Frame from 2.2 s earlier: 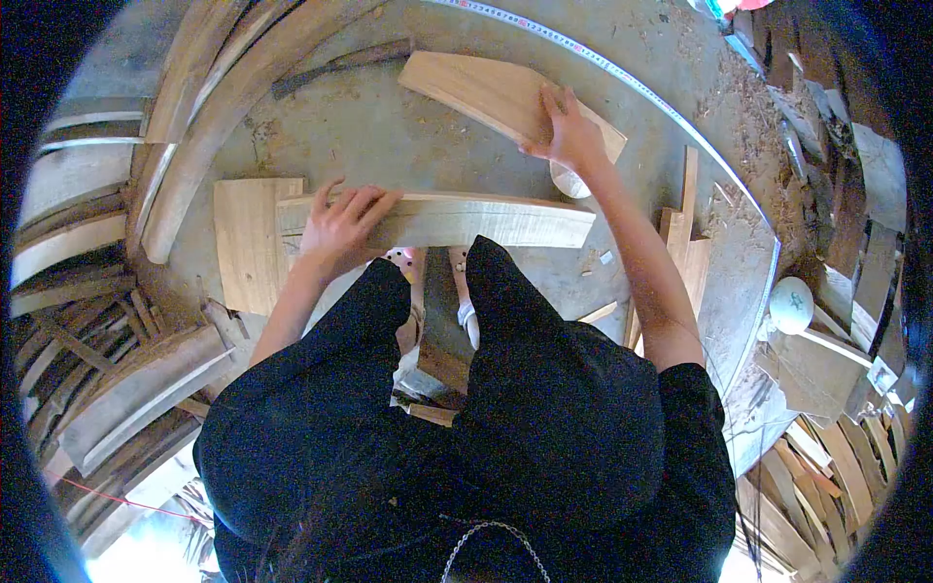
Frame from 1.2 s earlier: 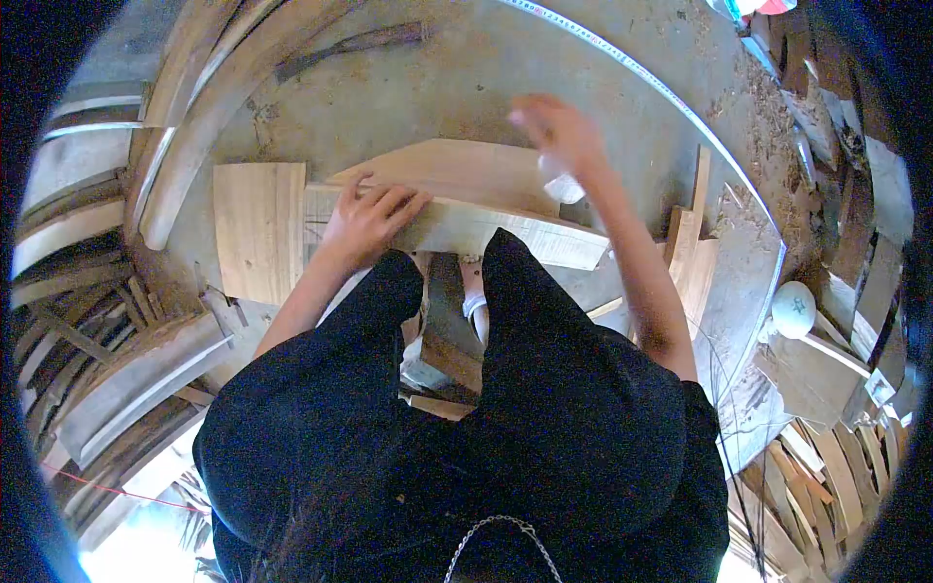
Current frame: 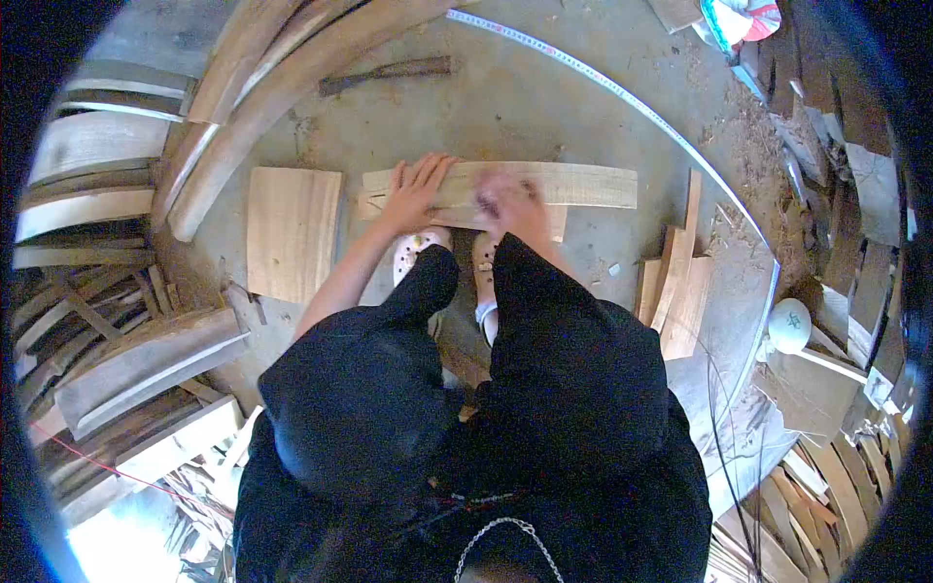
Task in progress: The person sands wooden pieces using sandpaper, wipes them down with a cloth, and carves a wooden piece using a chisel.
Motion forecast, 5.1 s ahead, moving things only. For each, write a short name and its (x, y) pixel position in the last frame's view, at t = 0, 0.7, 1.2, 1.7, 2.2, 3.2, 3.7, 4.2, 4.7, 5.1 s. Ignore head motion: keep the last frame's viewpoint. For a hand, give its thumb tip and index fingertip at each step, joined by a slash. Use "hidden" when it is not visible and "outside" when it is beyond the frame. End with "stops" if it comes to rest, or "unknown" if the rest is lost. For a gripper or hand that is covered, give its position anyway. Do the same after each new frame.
long curved wooden plank: (499, 185) (491, 194) (481, 199) stops
piece of sandpaper: (499, 189) (553, 188) (516, 190) (537, 191) (570, 185) (599, 185) (598, 188) (597, 185) (608, 182) (567, 190)
left hand: (444, 212)/(450, 159) (443, 233)/(434, 181) stops
right hand: (481, 209)/(487, 170) (530, 199)/(549, 172) (498, 203)/(503, 176) (509, 210)/(520, 175) (534, 196)/(562, 161) (559, 189)/(589, 161) (561, 193)/(587, 165) (567, 183)/(593, 162) (584, 181)/(608, 157) (535, 201)/(550, 170)

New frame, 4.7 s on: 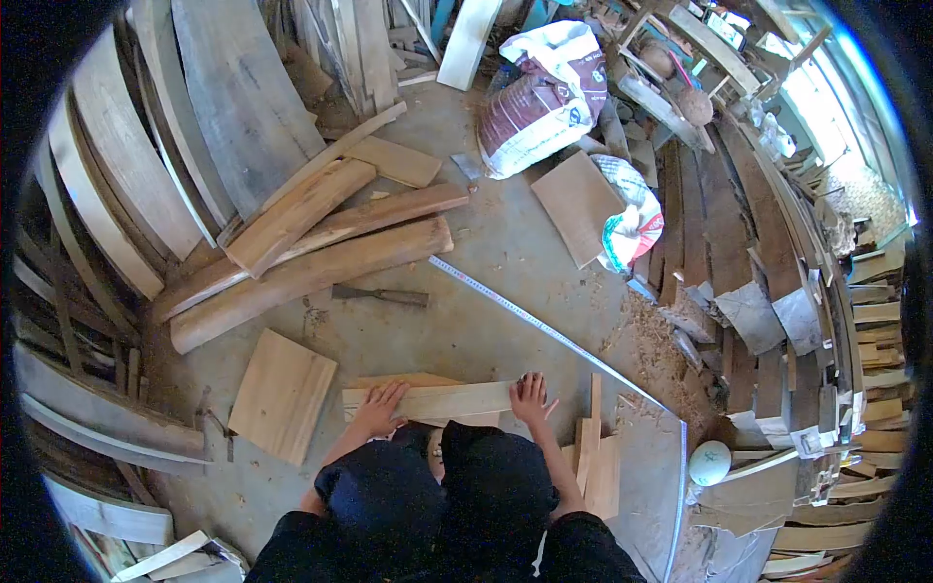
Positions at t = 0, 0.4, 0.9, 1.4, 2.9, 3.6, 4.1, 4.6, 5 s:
piece of sandpaper: (529, 389) (500, 397) (463, 404) (460, 403) (515, 396) (482, 396) (506, 389) (520, 389) (498, 396)
right hand: (512, 390)/(529, 372) (477, 405)/(488, 383) (444, 418)/(452, 395) (440, 414)/(450, 389) (484, 404)/(512, 380) (458, 406)/(475, 379) (478, 398)/(495, 373) (494, 397)/(510, 371) (476, 409)/(488, 382)

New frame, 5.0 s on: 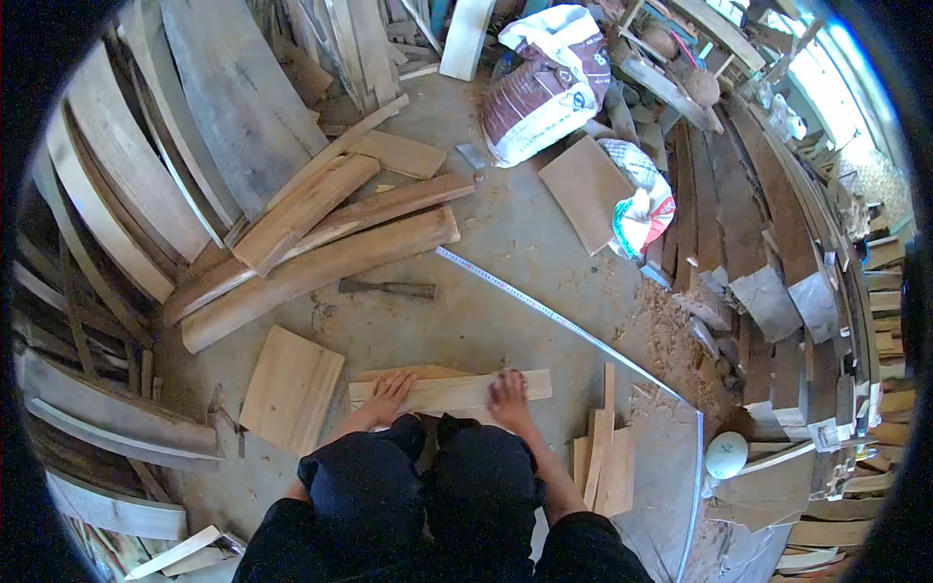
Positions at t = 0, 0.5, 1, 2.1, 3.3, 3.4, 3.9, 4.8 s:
long curved wooden plank: (450, 394) (447, 395) (447, 394) (409, 384) hidden hidden (407, 385) (406, 385)
piece of sandpaper: (507, 388) (505, 387) (469, 389) (367, 374) (321, 367) (352, 368) (308, 371) (372, 377)
left hand: (413, 414)/(412, 377) (413, 415)/(410, 377) (414, 411)/(411, 376) (381, 386)/(379, 360) (336, 357)/(318, 341) (364, 363)/(351, 343) (317, 360)/(297, 349) (389, 387)/(388, 362)
right hand: (485, 401)/(497, 373) (486, 399)/(492, 375) (458, 400)/(457, 379) (455, 403)/(474, 371) unknown

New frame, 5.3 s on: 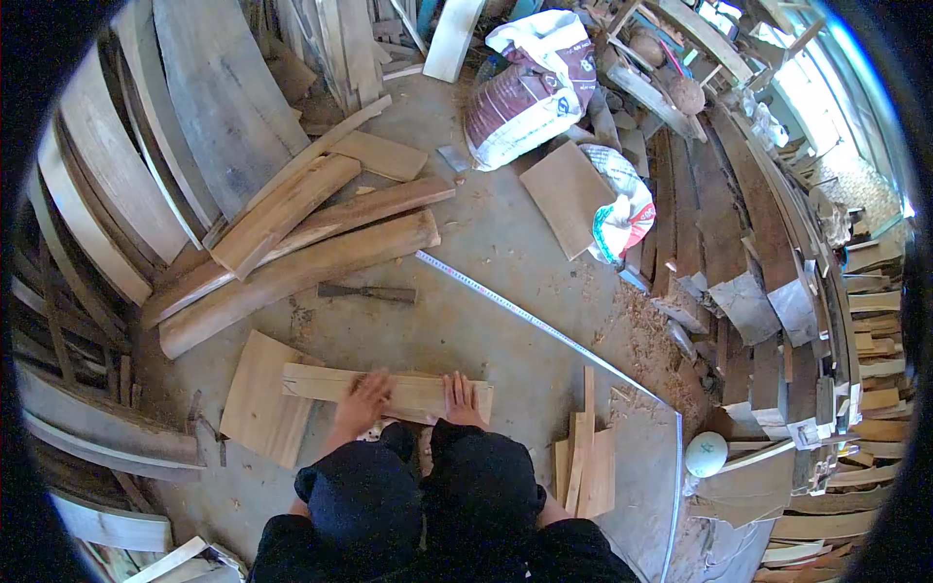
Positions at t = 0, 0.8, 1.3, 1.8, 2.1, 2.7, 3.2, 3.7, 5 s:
long curved wooden plank: (388, 391) (387, 392) (387, 391) (387, 391) (388, 391) (390, 386) (342, 399) (307, 405) (379, 385)
piece of sandpaper: (369, 388) (313, 382) (333, 383) (385, 390) (328, 375) hidden hidden (633, 524) (511, 399)
left hand: (383, 400)/(386, 375) (332, 381)/(322, 360) (351, 392)/(351, 371) (403, 405)/(410, 382) (351, 373)/(344, 348) (367, 414)/(375, 391) (323, 441)/(325, 435) (325, 431)/(323, 424) (344, 450)/(333, 417)

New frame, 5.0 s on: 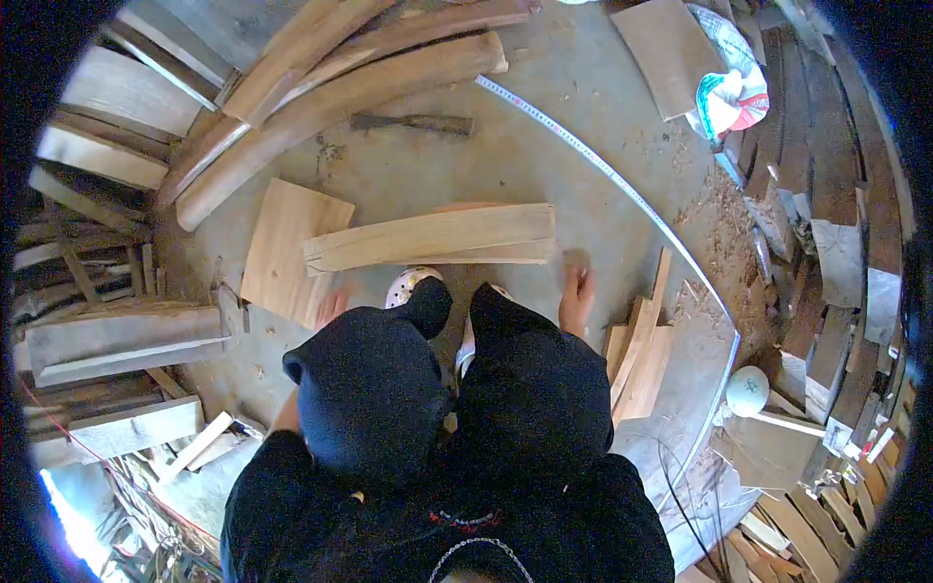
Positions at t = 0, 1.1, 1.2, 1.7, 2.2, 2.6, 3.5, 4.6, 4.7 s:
long curved wooden plank: (433, 235) (433, 235) (433, 235) (433, 235) (433, 235) (433, 235) (456, 238) (478, 266) (479, 267)
piece of sandpaper: (576, 268) (626, 156) (601, 121) (649, 139) (688, 158) (718, 175) (575, 277) (508, 259) (570, 275)
wide rectangular wooden board: hidden hidden hidden (325, 495) (250, 429) (254, 412) (254, 386) stops
left hand: (369, 312)/(356, 273) (380, 471)/(376, 467) (380, 471)/(376, 467) (271, 487)/(271, 494) (220, 402)/(198, 410) (235, 356)/(212, 352) (357, 279)/(352, 250) (411, 274)/(402, 253) (412, 273)/(404, 253)
right hand: (572, 268)/(578, 262) (555, 162)/(558, 139) (545, 143)/(547, 122) (476, 55)/(475, 43) outside (727, 172)/(734, 159) (583, 273)/(588, 257) (497, 275)/(495, 252) (534, 278)/(541, 255)

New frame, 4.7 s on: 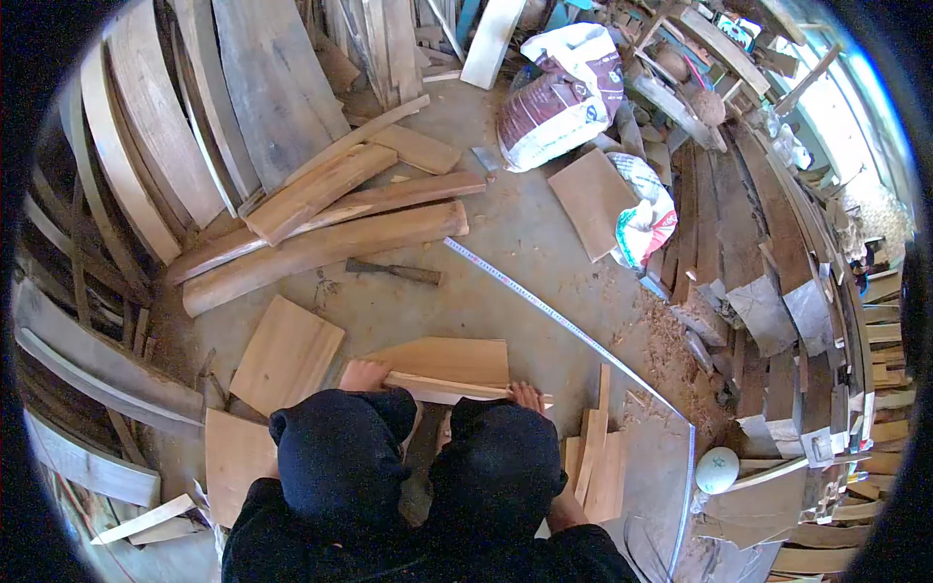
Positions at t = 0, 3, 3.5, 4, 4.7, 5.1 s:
long curved wooden plank: (446, 389) hidden hidden (457, 380) (558, 426) (531, 443)
piece of sandpaper: (522, 394) (524, 390) (527, 391) (500, 380) (639, 496) (596, 495)
right hand: (492, 399)/(497, 380) (498, 399)/(506, 377) (501, 394)/(512, 376) (485, 388)/(488, 375) (599, 500)/(640, 482) (567, 496)/(597, 485)

